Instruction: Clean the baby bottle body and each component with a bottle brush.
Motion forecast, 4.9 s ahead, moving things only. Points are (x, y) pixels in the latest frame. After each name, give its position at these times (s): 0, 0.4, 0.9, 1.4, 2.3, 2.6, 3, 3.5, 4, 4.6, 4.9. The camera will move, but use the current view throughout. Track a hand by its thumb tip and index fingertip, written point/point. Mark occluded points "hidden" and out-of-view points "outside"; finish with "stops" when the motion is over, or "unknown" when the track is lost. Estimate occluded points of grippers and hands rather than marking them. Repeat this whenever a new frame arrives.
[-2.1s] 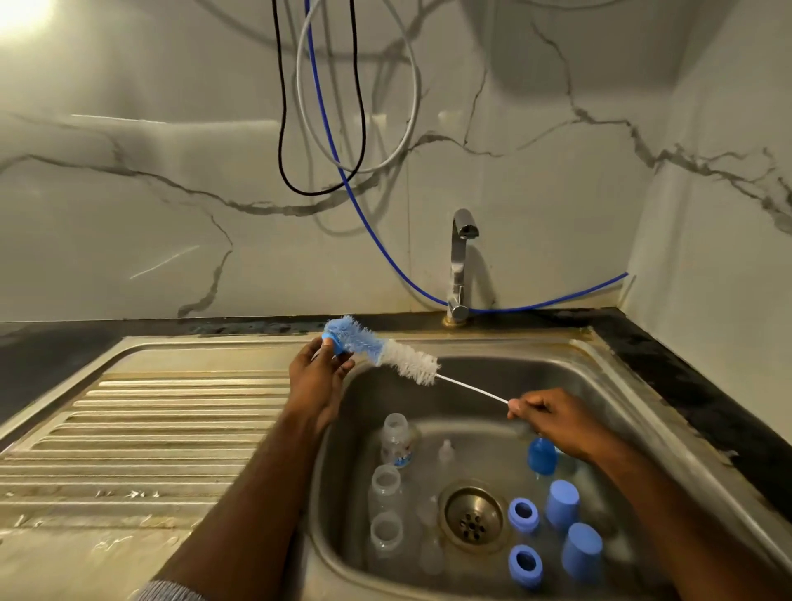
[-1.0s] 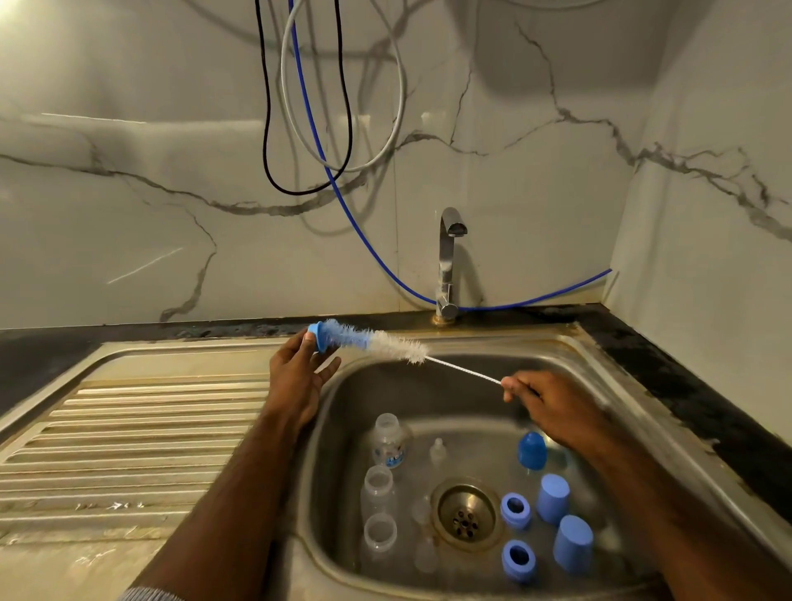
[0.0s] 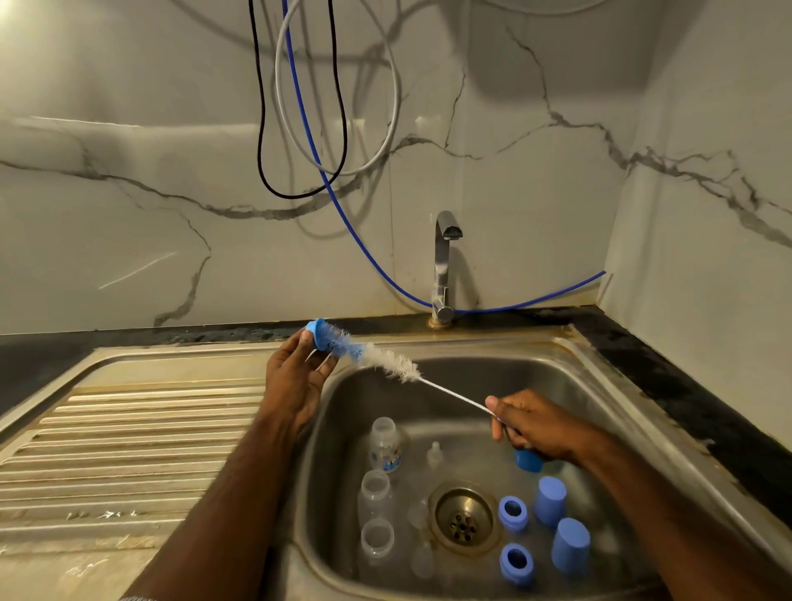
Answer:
blue and white bottle brush: (400, 367) (402, 373) (391, 369) (405, 326) (407, 327) (404, 333) (409, 327) (403, 335) (404, 338) (399, 336) (394, 343)
light blue screw ring: (317, 333) (315, 333) (299, 331) (383, 335) (406, 349) (406, 350) (405, 344) (383, 339) (384, 338) (378, 340) (370, 340)
left hand: (309, 336)/(317, 328) (308, 335)/(315, 328) (294, 334)/(311, 331) (375, 331)/(390, 328) (414, 359)/(399, 337) (386, 335)/(416, 349) (408, 347)/(401, 335) (378, 337)/(387, 333) (384, 340)/(383, 327) (378, 341)/(380, 331) (369, 337)/(375, 332)
right hand: (484, 396)/(492, 434) (488, 397)/(493, 422) (477, 406)/(478, 421) (468, 393)/(477, 423) (454, 405)/(464, 432) (468, 398)/(469, 416) (459, 402)/(471, 429) (465, 401)/(476, 422) (462, 408)/(477, 433) (463, 397)/(477, 420) (460, 404)/(476, 426)

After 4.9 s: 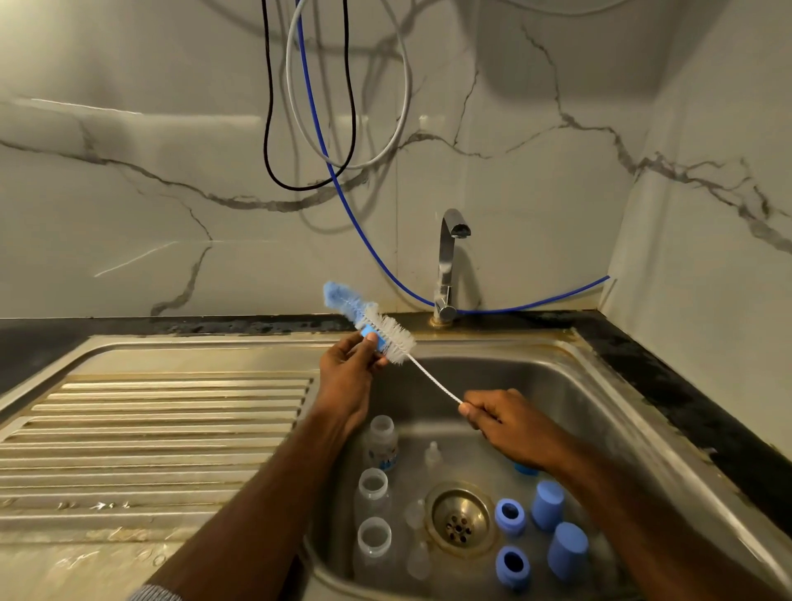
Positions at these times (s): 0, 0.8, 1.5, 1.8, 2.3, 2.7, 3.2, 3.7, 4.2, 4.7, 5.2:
blue and white bottle brush: (396, 341) (403, 345) (404, 342) (408, 341) (409, 341) (417, 337) (413, 325) (412, 329) (416, 333) (411, 326) (423, 338)
light blue screw ring: (372, 337) (365, 351) (364, 339) (374, 338) (377, 340) (385, 337) (408, 351) (388, 337) (397, 342) (396, 341) (406, 359)
left hand: (372, 333)/(378, 329) (355, 331)/(372, 335) (356, 337)/(358, 328) (362, 333)/(372, 327) (366, 336)/(375, 327) (374, 337)/(385, 329) (397, 350)/(400, 341) (375, 338)/(387, 329) (386, 345)/(391, 336) (387, 344)/(391, 339) (411, 367)/(401, 346)
right hand: (461, 404)/(477, 427) (467, 402)/(482, 428) (466, 400)/(480, 426) (475, 396)/(491, 422) (475, 397)/(490, 419) (476, 405)/(491, 431) (464, 398)/(475, 424) (470, 398)/(484, 424) (470, 401)/(484, 429) (463, 397)/(476, 424) (485, 392)/(498, 416)

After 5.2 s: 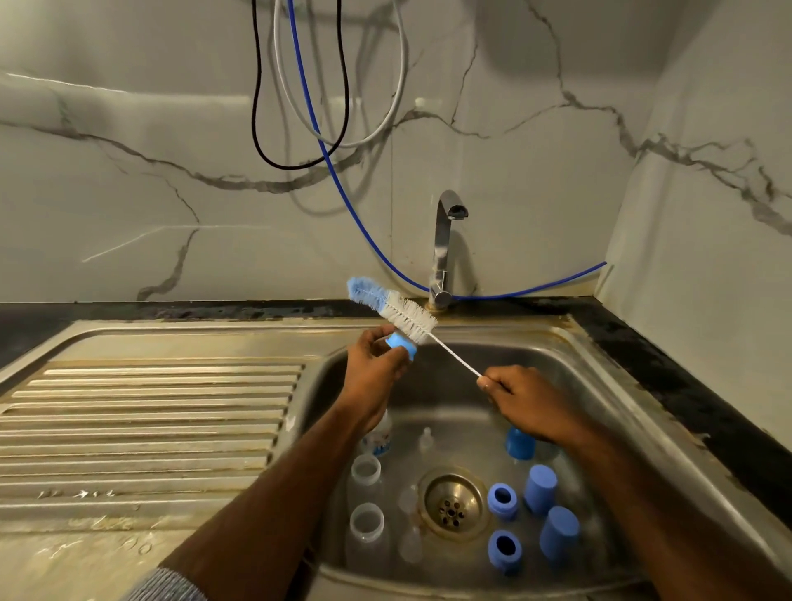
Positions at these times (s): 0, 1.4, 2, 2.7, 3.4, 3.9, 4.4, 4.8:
blue and white bottle brush: (418, 323) (473, 337) (416, 341) (408, 364) (393, 352) (375, 347) (380, 350) (382, 341)
light blue screw ring: (401, 344) hidden (476, 438) stops
translucent blue dome cap: (521, 444) (533, 436) (391, 349) (298, 326) (313, 326) (291, 311) (296, 317) (299, 308)
left hand: (406, 353)/(396, 332) (522, 449)/(522, 417) (371, 349)/(377, 346) (293, 328)/(289, 316) (313, 325)/(309, 313) (280, 309)/(293, 305) (296, 321)/(291, 309) (286, 308)/(311, 307)
right hand: (480, 378)/(494, 403) (525, 384)/(536, 410) (495, 398)/(494, 405) (498, 391)/(489, 389) (491, 394)/(498, 381) (467, 406)/(483, 400) (472, 398)/(481, 400) (472, 419)/(478, 414)

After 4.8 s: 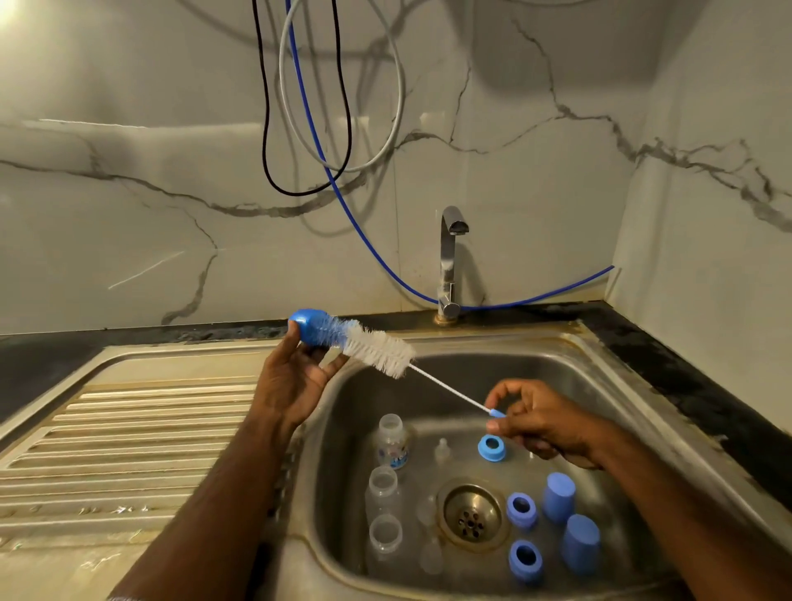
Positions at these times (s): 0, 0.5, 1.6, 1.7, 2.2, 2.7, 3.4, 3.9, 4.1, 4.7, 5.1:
blue and white bottle brush: (392, 354) (387, 373) (419, 372) (419, 375) (406, 354) (419, 361) (417, 331) (406, 329) (419, 329) (414, 335) (423, 327)
translucent blue dome cap: (311, 327) (309, 337) (328, 349) (327, 342) (320, 334) (298, 333) (366, 336) (389, 346) (373, 334) (381, 341) (371, 339)
left hand: (299, 326)/(323, 324) (311, 339)/(306, 320) (322, 340)/(335, 333) (313, 333)/(337, 327) (328, 341)/(314, 316) (308, 334)/(281, 322) (368, 339)/(362, 325) (389, 344)/(385, 328) (360, 332)/(364, 323) (389, 343)/(382, 326) (387, 356)/(368, 322)
right hand: (483, 427)/(489, 423) (484, 423)/(494, 412) (517, 375)/(522, 399) (507, 385)/(519, 414) (491, 383)/(493, 400) (508, 380)/(509, 404) (501, 373)/(496, 388) (486, 374)/(483, 390) (501, 369)/(496, 378) (494, 376)/(491, 392) (502, 366)/(498, 379)

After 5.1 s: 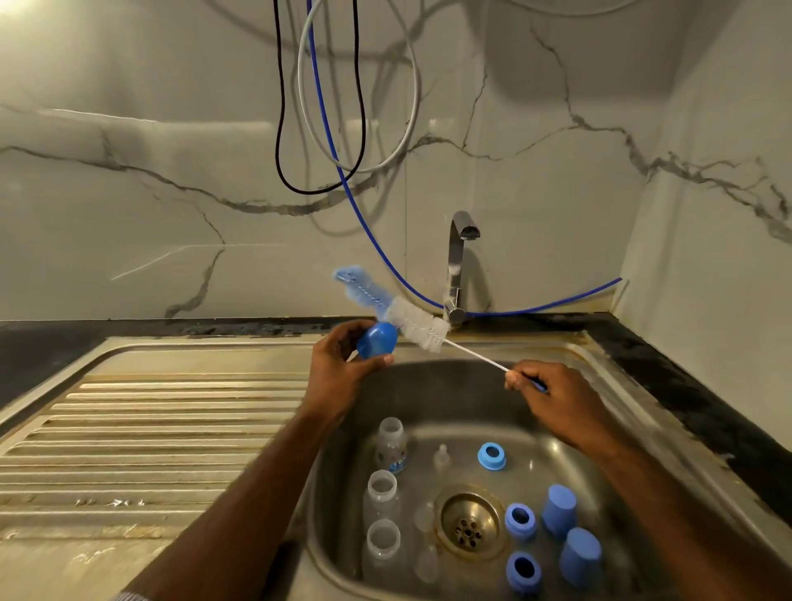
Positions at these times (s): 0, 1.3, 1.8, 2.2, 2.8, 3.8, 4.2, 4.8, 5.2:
blue and white bottle brush: (429, 331) (421, 315) (422, 317) (426, 316) (420, 303) (478, 332) (487, 344) (475, 358) (443, 381)
translucent blue dome cap: (377, 341) (405, 341) (396, 339) (394, 334) (413, 339) (482, 411) (536, 445) (546, 465) (546, 465)
left hand: (393, 359)/(375, 324) (386, 331)/(411, 333) (375, 324)/(414, 334) (387, 331)/(400, 331) (395, 332)/(413, 334) (484, 426)/(476, 393) (537, 459)/(534, 425) (530, 456)/(527, 427) (393, 481)/(404, 447)
right hand: (508, 374)/(504, 386) (493, 372)/(490, 384) (498, 369)/(495, 380) (500, 371)/(497, 386) (488, 371)/(483, 383) (544, 391)/(546, 402) (557, 397)/(557, 402) (544, 405)/(546, 410) (526, 420)/(528, 428)

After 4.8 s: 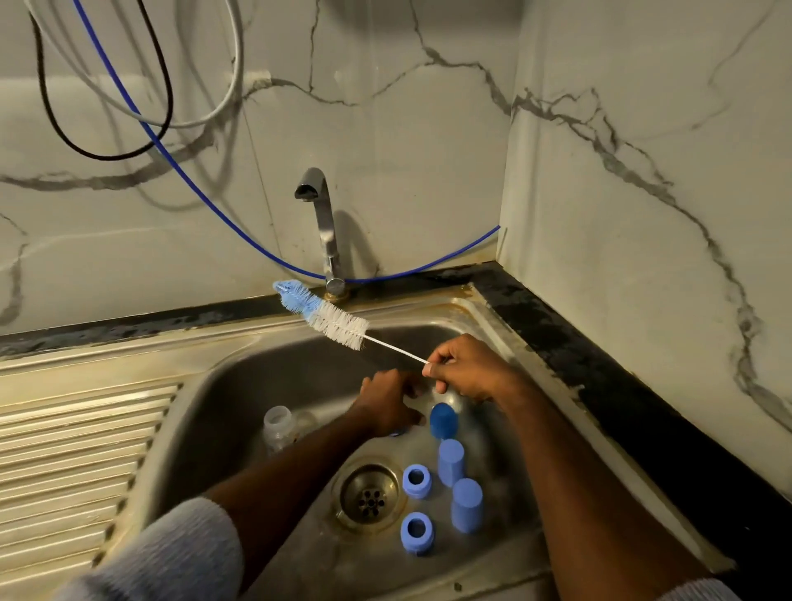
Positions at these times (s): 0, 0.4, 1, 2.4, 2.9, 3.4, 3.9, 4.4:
blue and white bottle brush: (350, 331) (319, 361) (314, 364) (295, 371) (289, 373) (301, 356) (299, 341) (284, 348)
plain clear baby bottle: (260, 494) (260, 494) (270, 463) (164, 380) (162, 380) (144, 370) (139, 360) (153, 360)
left hand: (422, 418)/(419, 388) (272, 478)/(286, 438) (262, 478)/(277, 438) (204, 384)/(191, 349) (194, 399)/(173, 349) (151, 376)/(147, 345) (150, 357)/(142, 337) (154, 360)/(152, 335)
right hand: (424, 367)/(426, 372) (407, 386)/(410, 393) (406, 387)/(406, 400) (394, 391)/(383, 381) (394, 387)/(383, 383) (402, 361)/(399, 359) (400, 349)/(397, 356) (385, 353)/(387, 369)

